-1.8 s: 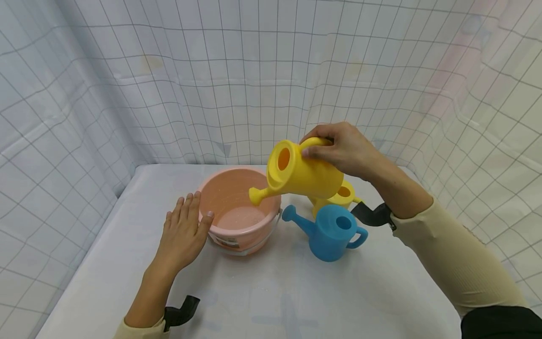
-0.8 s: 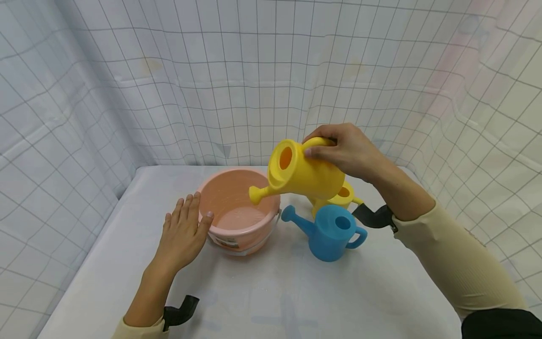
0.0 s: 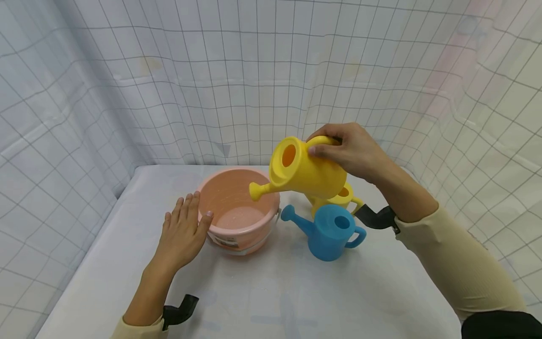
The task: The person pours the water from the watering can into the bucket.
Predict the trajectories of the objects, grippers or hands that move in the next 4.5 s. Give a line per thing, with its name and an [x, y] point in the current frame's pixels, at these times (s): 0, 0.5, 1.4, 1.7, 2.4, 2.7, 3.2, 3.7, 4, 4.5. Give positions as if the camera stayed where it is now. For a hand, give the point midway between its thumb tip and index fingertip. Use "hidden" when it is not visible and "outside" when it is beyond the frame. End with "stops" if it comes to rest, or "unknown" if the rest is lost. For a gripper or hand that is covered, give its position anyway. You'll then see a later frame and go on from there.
yellow watering can: [307, 169] [306, 168] [306, 167] [310, 168] [313, 174] [315, 179] [319, 194] [320, 210] [317, 219] [309, 235]
right hand: [299, 148] [298, 148] [301, 145] [310, 148] [328, 157] [336, 165] [341, 183] [343, 201] [339, 212] [331, 229]

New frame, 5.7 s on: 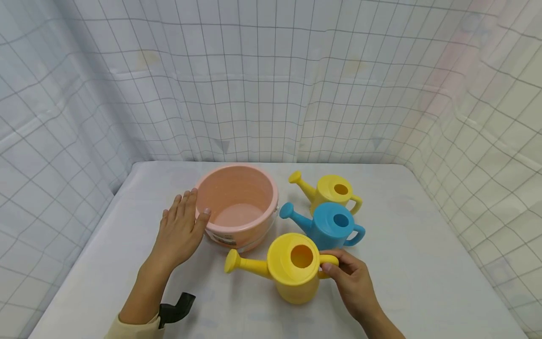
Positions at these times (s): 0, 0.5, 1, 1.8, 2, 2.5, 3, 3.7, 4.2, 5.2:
right hand: [312, 257] [307, 261] [305, 264] [307, 267] [309, 267] [312, 268] [318, 263] [335, 254] [344, 248] [355, 235]

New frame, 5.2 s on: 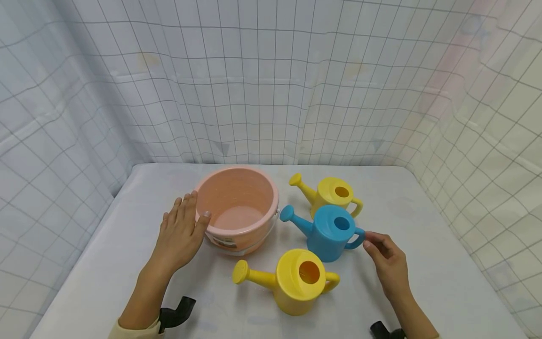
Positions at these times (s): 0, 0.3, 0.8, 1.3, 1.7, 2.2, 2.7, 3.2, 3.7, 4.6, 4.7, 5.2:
right hand: [356, 238] [357, 234] [355, 231] [349, 230] [345, 232] [342, 234] [341, 235] [340, 236] [342, 237] [344, 233] [346, 232] [353, 226]

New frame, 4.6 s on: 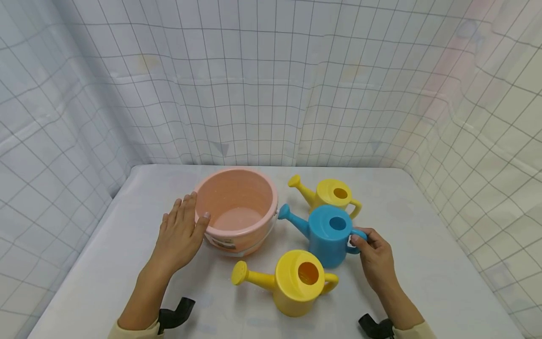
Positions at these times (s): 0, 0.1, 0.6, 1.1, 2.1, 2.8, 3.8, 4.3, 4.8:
blue watering can: [329, 235] [330, 234] [336, 229] [342, 222] [333, 208] [322, 200] [316, 190] [315, 184] [314, 180]
right hand: [342, 234] [344, 232] [351, 227] [359, 218] [350, 201] [338, 188] [330, 172] [326, 166] [323, 161]

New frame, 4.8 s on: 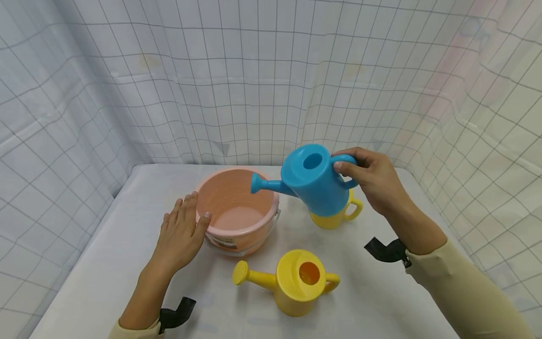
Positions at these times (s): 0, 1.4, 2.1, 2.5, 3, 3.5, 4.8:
right hand: [324, 161] [317, 155] stops

